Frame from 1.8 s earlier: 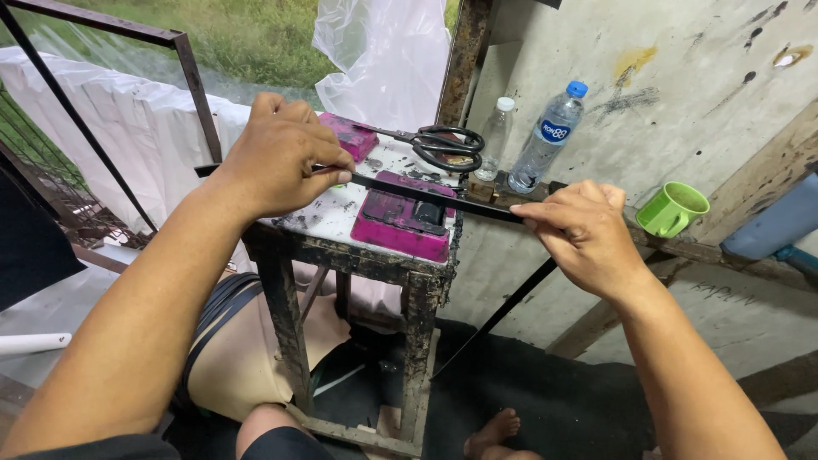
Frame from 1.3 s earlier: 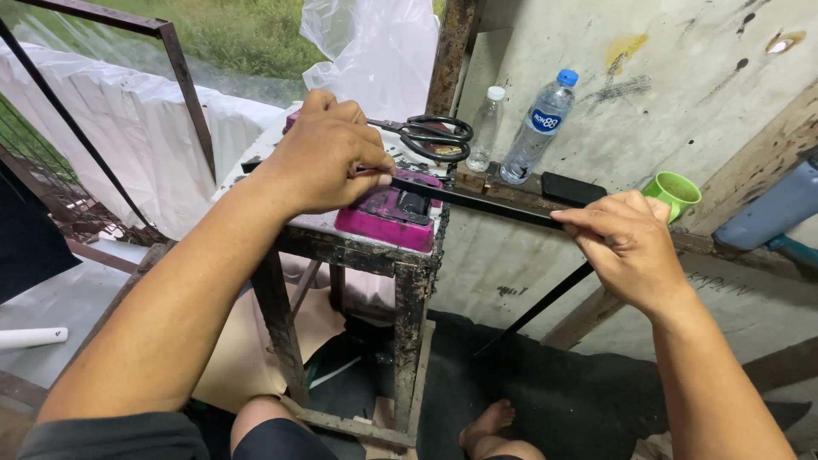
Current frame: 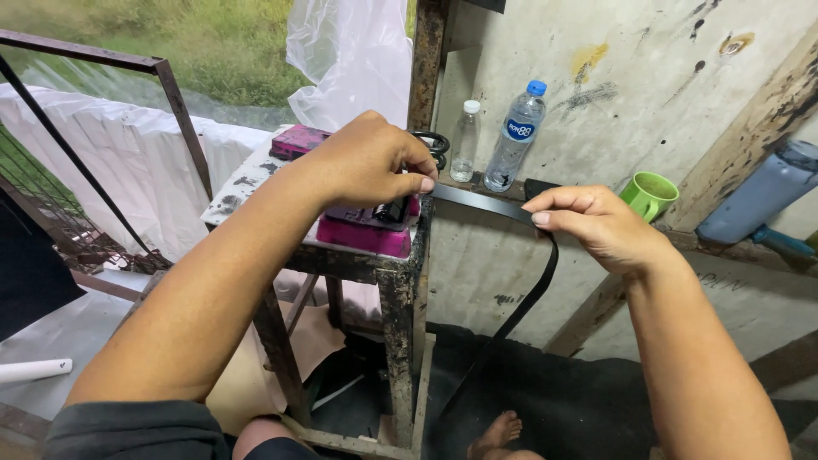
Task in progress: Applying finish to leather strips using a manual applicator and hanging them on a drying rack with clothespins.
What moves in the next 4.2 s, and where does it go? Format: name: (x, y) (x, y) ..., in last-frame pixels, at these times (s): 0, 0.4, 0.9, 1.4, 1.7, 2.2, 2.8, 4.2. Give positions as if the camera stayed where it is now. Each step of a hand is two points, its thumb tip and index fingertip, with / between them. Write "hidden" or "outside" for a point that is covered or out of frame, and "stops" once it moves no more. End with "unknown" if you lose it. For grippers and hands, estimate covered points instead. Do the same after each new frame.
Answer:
black leather strip: (524, 215) (482, 208) (456, 206) (463, 209) (487, 215) (546, 223) (586, 231) (573, 175)
left hand: (436, 185)/(434, 189) (326, 167)/(333, 161) (298, 173)/(295, 167) (313, 182)/(316, 177) (344, 190)/(340, 189) (388, 197)/(392, 193) (400, 200)/(401, 196) (399, 184)/(394, 182)
right hand: (543, 222)/(525, 222) (517, 213)/(502, 209) (486, 211)/(476, 203) (502, 216)/(484, 212) (529, 224)/(516, 218) (581, 229)/(572, 224) (612, 236)/(600, 232) (603, 179)/(592, 170)

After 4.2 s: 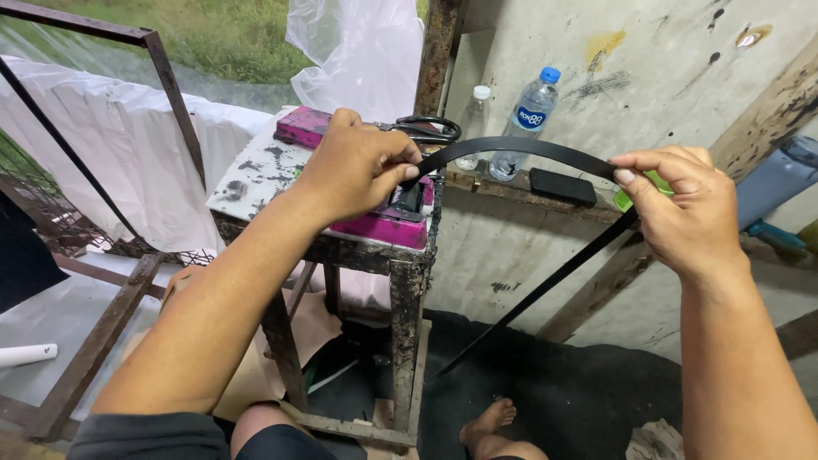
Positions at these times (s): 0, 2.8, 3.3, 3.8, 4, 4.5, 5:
black leather strip: (601, 169) hidden outside outside hidden hidden hidden
right hand: (626, 173)/(616, 164) outside outside unknown

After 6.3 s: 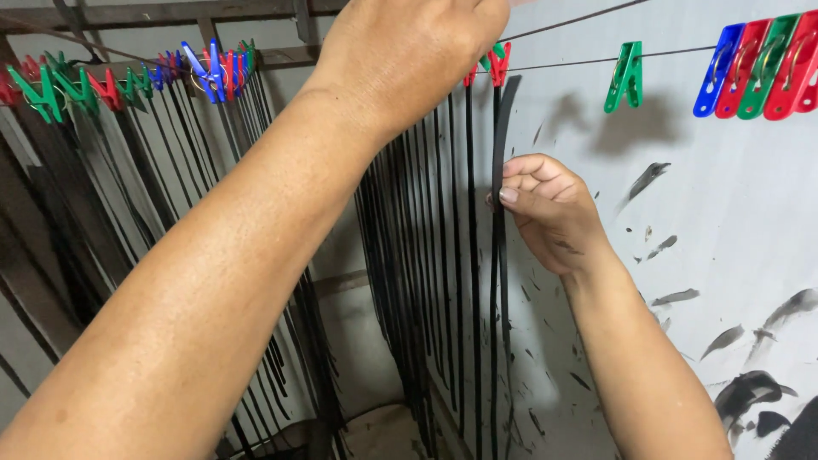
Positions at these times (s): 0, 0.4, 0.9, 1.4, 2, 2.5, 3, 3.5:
black leather strip: (502, 281) (518, 281) (519, 281) (507, 274) (454, 256) (430, 254) (425, 252) (430, 265)
green plastic clothespin: (491, 54) (488, 60) (493, 65) (484, 60) (421, 66) (403, 70) (404, 63) (393, 76)
left hand: (431, 15)/(458, 36) (437, 26)/(455, 44) (449, 23)/(455, 52) (433, 22)/(463, 37) (378, 55)/(408, 42) (365, 59)/(392, 54) (379, 55)/(388, 47) (342, 116)/(390, 83)
right hand: (504, 193)/(506, 172) (509, 196)/(503, 175) (516, 182)/(506, 161) (504, 175)/(493, 154) (452, 171)/(437, 154) (437, 199)/(416, 183) (439, 218)/(413, 202) (447, 233)/(431, 207)

